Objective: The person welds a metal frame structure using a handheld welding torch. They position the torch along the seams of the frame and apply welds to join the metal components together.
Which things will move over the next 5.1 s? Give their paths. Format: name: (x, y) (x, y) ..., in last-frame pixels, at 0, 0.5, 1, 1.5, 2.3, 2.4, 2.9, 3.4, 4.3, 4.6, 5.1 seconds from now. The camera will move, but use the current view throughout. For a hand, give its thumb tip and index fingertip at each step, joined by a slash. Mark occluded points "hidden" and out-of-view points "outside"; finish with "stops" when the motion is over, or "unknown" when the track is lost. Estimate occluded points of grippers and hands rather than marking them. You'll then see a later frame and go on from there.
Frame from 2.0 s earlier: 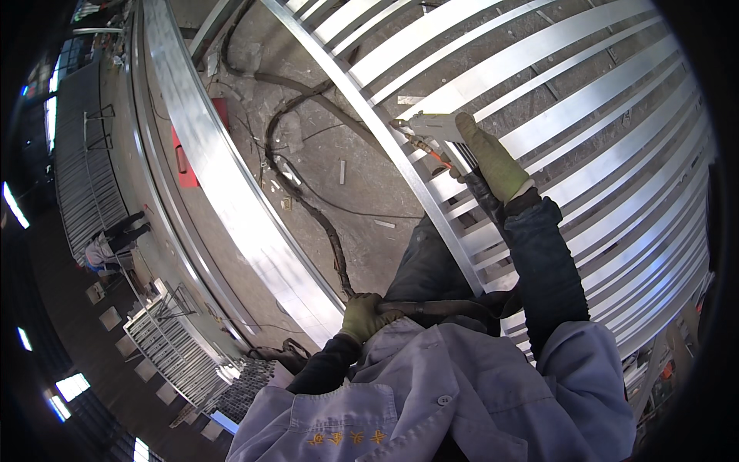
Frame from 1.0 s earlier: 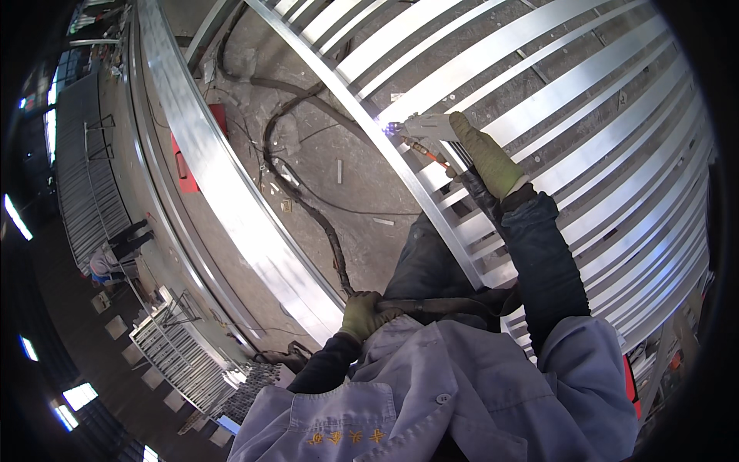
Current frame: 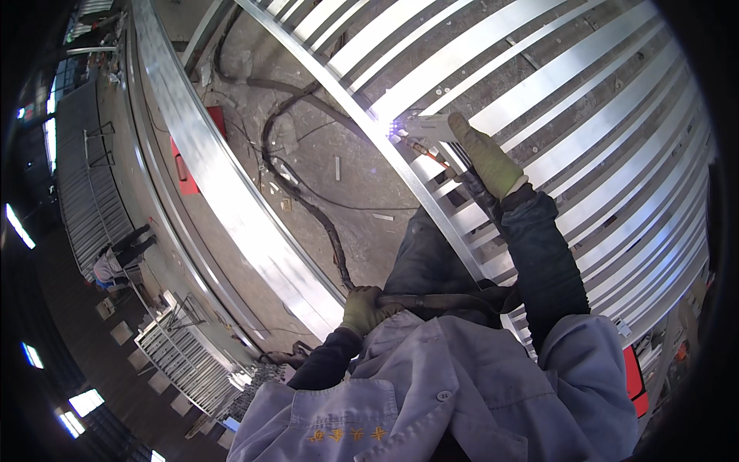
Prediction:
silver handheld welding torch: (447, 139) (455, 151) (454, 149) (456, 154) (472, 181) (475, 185) (473, 172) (474, 176) (483, 192) (482, 193) (494, 206)
thick black welding cable: (349, 283) (353, 286) (355, 289) (356, 290) (362, 297) (364, 301) (373, 309) (381, 316) stops
left hand: (402, 308)/(380, 300) (405, 312)/(384, 301) (406, 314)/(385, 303) (407, 315)/(386, 305) (412, 323)/(390, 311) (414, 326)/(393, 314) (430, 335)/(406, 320) (437, 339)/(413, 328) stops
right hand: (454, 114)/(443, 140) (466, 127)/(450, 152) (463, 127)/(451, 152) (469, 131)/(452, 155) (484, 164)/(465, 179) (490, 167)/(467, 182) (483, 151)/(465, 166) (482, 153)/(465, 165) (495, 166)/(473, 179) (492, 170)/(473, 178) (504, 187)/(481, 200)

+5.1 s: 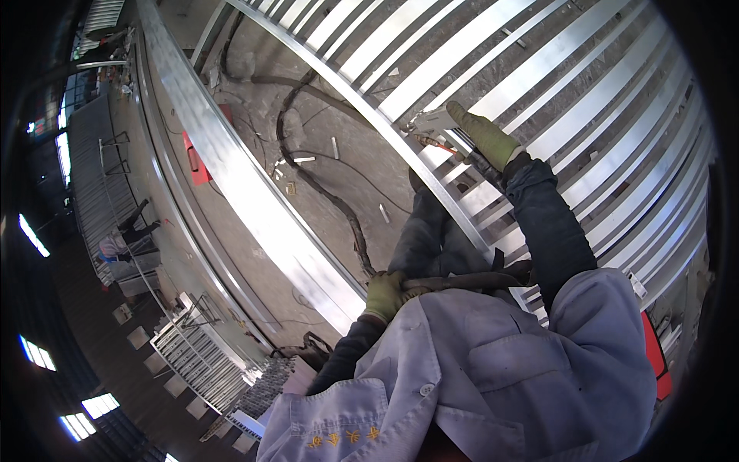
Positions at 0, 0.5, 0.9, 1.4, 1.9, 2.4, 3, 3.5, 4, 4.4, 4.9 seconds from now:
silver handheld welding torch: (450, 129) (452, 134) (451, 135) (455, 139) (469, 154) (479, 164) (475, 162) (475, 163) (478, 168) (481, 173) (485, 179)
thick black welding cable: (369, 269) (370, 270) (369, 269) (369, 269) (371, 265) (383, 261) stops
left hand: (425, 291)/(402, 284) (425, 292)/(402, 283) (423, 291)/(401, 283) (426, 292)/(401, 283) (425, 296)/(403, 283) (436, 298)/(414, 284) (433, 300)/(414, 285) stops
right hand: (450, 104)/(442, 131) (452, 109)/(445, 134) (449, 111)/(449, 132) (454, 114)/(450, 137) (474, 128)/(466, 147) (487, 138)/(475, 164) (482, 139)/(472, 166) (483, 139)/(472, 170) (489, 142)/(474, 169) (491, 150)/(477, 171) (496, 158)/(481, 176)

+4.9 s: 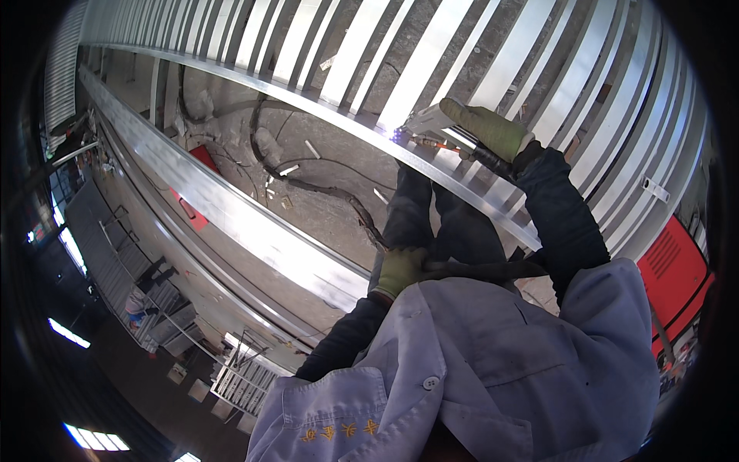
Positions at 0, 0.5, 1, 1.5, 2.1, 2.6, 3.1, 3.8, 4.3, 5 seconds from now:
silver handheld welding torch: (446, 127) (451, 131) (465, 141) (464, 143) (464, 144) (487, 157) (556, 204) (500, 162) (489, 156) (475, 148)
thick black welding cable: (381, 244) (383, 244) (392, 245) (391, 245) (391, 246) (388, 241) (379, 230) (417, 274) (418, 283) (418, 284)
left hand: (445, 274)/(422, 262) (446, 277)/(427, 260) (445, 274)/(439, 262) (444, 276)/(436, 264) (442, 276)/(435, 266) (436, 275)/(431, 263) (420, 276)/(421, 265) (457, 301)/(460, 292) stops
right hand: (444, 101)/(445, 125) (452, 106)/(454, 131) (467, 116)/(469, 143) (466, 121)/(471, 142) (467, 123)/(471, 144) (498, 132)/(482, 152) (581, 201)/(548, 203) (516, 152)/(499, 140) (499, 137)/(483, 126) (473, 140)/(470, 132)

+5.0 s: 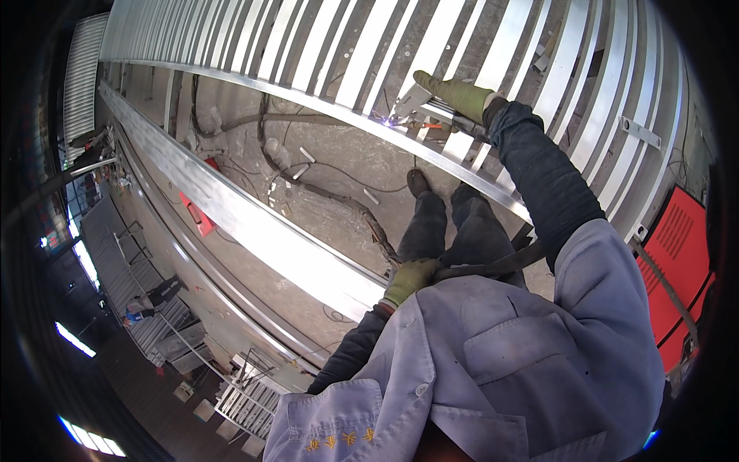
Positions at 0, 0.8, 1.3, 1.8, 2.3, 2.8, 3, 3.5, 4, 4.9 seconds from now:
silver handheld welding torch: (427, 105) (443, 110) (450, 115) (461, 122) (471, 129) (470, 127) (470, 128) (475, 130) (483, 135) (498, 146)
thick black welding cable: (391, 256) (395, 251) (396, 250) (397, 248) (400, 248) (398, 248) (398, 248) (399, 248) (403, 241) (426, 241)
left hand: (439, 280)/(440, 269) (441, 278)/(443, 264) (442, 276)/(443, 267) (443, 273)/(444, 265) (444, 276)/(446, 267) (443, 276)/(445, 266) (443, 277)/(445, 266) (444, 277)/(445, 266) (449, 270)/(449, 261) (467, 273)/(471, 264)
right hand: (417, 91)/(427, 97) (436, 81)/(441, 107) (445, 80)/(447, 113) (459, 90)/(458, 114) (476, 104)/(463, 110) (466, 98)/(467, 127) (466, 100)/(467, 123) (474, 103)/(472, 122) (483, 108)/(480, 126) (501, 121)/(496, 137)

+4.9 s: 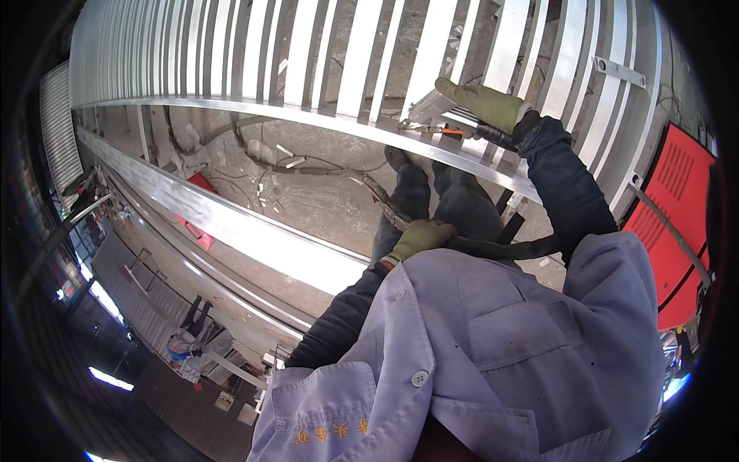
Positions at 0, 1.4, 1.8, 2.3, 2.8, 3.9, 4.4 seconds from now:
silver handheld welding torch: (448, 112) (452, 114) (462, 118) (473, 121) (487, 128) (481, 129) (488, 129)
thick black welding cable: (398, 222) (399, 221) (402, 218) (407, 217) (420, 214) stops
left hand: (447, 247)/(451, 237) (446, 246)/(450, 237) (449, 246)/(454, 237) (457, 245)/(458, 237) (468, 248)/(471, 237) stops
right hand: (440, 87)/(448, 101) (443, 85)/(455, 118) (458, 94)/(463, 110) (473, 99)/(471, 112) (492, 114)/(482, 102) (487, 129)/(474, 100) (492, 111)/(493, 121)

